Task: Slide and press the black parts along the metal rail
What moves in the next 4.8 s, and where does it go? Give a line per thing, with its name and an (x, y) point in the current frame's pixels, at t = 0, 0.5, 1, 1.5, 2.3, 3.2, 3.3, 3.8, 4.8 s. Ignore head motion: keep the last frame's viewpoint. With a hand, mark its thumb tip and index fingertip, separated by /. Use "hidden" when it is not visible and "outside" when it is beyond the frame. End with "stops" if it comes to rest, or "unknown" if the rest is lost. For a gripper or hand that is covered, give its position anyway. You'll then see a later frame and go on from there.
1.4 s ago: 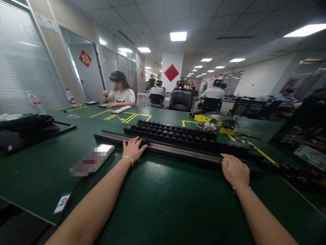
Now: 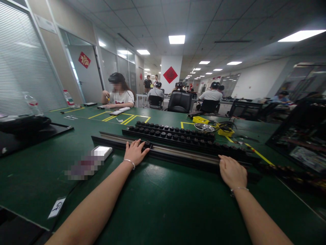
round black plastic part: (148, 145) (148, 144) (148, 144) (150, 145) (152, 146) (154, 146) (154, 146) (155, 146) (158, 147)

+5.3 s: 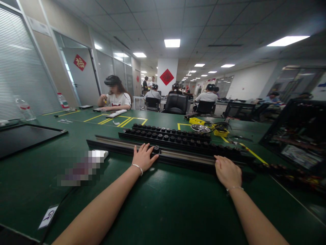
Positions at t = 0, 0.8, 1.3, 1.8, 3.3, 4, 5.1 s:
round black plastic part: (156, 150) (158, 150) (159, 150) (162, 150) (169, 152) (173, 153) (177, 154)
left hand: (157, 155)/(154, 147) (160, 155)/(155, 148) (160, 155)/(155, 147) (163, 157)/(159, 148) (171, 159)/(166, 149) (175, 160)/(169, 150) (180, 161)/(174, 151)

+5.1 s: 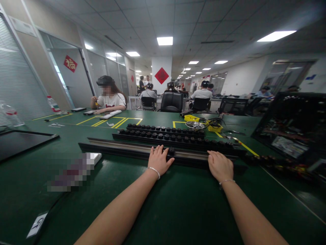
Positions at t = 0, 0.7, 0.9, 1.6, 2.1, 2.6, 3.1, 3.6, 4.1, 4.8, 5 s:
round black plastic part: (171, 152) (177, 152) (176, 152) (180, 153) (183, 153) (184, 154) (186, 154) (188, 154) (190, 154) (196, 155) (196, 155)
left hand: (174, 158)/(168, 148) (179, 159)/(173, 149) (179, 159)/(173, 149) (183, 160)/(176, 150) (185, 160)/(178, 150) (187, 161)/(180, 150) (190, 162)/(182, 150) (191, 163)/(184, 151) (192, 164)/(185, 151) (198, 165)/(191, 152) (198, 165)/(192, 152)

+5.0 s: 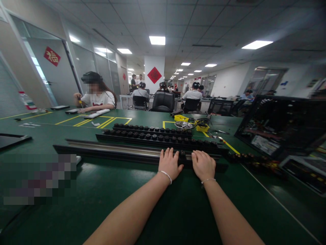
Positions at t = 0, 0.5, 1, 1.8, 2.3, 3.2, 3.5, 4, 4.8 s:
round black plastic part: (182, 155) (186, 156) (189, 156) (193, 156) (195, 156) (201, 156) (205, 157) (212, 157) (221, 158)
left hand: (183, 165)/(178, 152) (182, 166)/(179, 152) (181, 166)/(178, 152) (180, 166)/(178, 153) (180, 165)/(177, 153) (179, 166)/(177, 158) stops
right hand: (193, 153)/(193, 151) (183, 155)/(185, 151) (186, 156)/(188, 152) (190, 156)/(191, 152) (192, 156)/(193, 152) (199, 157)/(200, 154) (203, 158)/(204, 154) (211, 158)/(212, 154) (218, 158)/(221, 155)

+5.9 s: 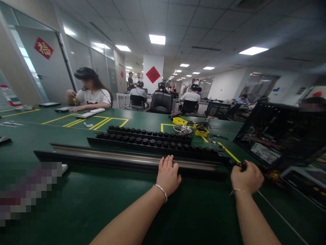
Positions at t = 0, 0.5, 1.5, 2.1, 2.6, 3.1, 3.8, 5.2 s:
long black rail with bare metal channel: (150, 162) (150, 162) (150, 162) (146, 152) (145, 149) stops
long rail filled with black parts: (160, 145) (159, 145) (153, 139) (150, 141) (138, 157) (136, 165) (139, 163) (142, 163)
left hand: (179, 175)/(177, 168) (181, 174)/(178, 166) (181, 170)/(180, 164) (181, 161)/(182, 152) (163, 204)/(171, 192) (133, 184)/(140, 168) unknown
right hand: (238, 165)/(243, 159) (172, 149)/(170, 139) (159, 146)/(156, 134) (153, 151)/(153, 136) (139, 168)/(141, 151) (138, 174)/(140, 160) (139, 174)/(140, 155) (214, 174)/(223, 169)

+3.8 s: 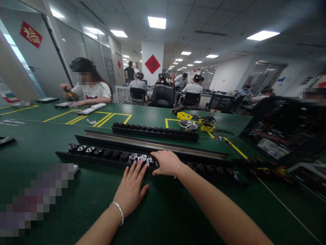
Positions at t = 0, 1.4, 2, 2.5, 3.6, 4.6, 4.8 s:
round black plastic part: hidden (233, 173) (239, 174) (244, 174) (236, 173) (236, 170) (240, 172)
right hand: (152, 174)/(151, 154) (226, 172)/(234, 167) (232, 172)/(239, 167) (237, 173)/(243, 169) (230, 171)/(232, 168) (229, 169)/(230, 166) (234, 169)/(235, 167)

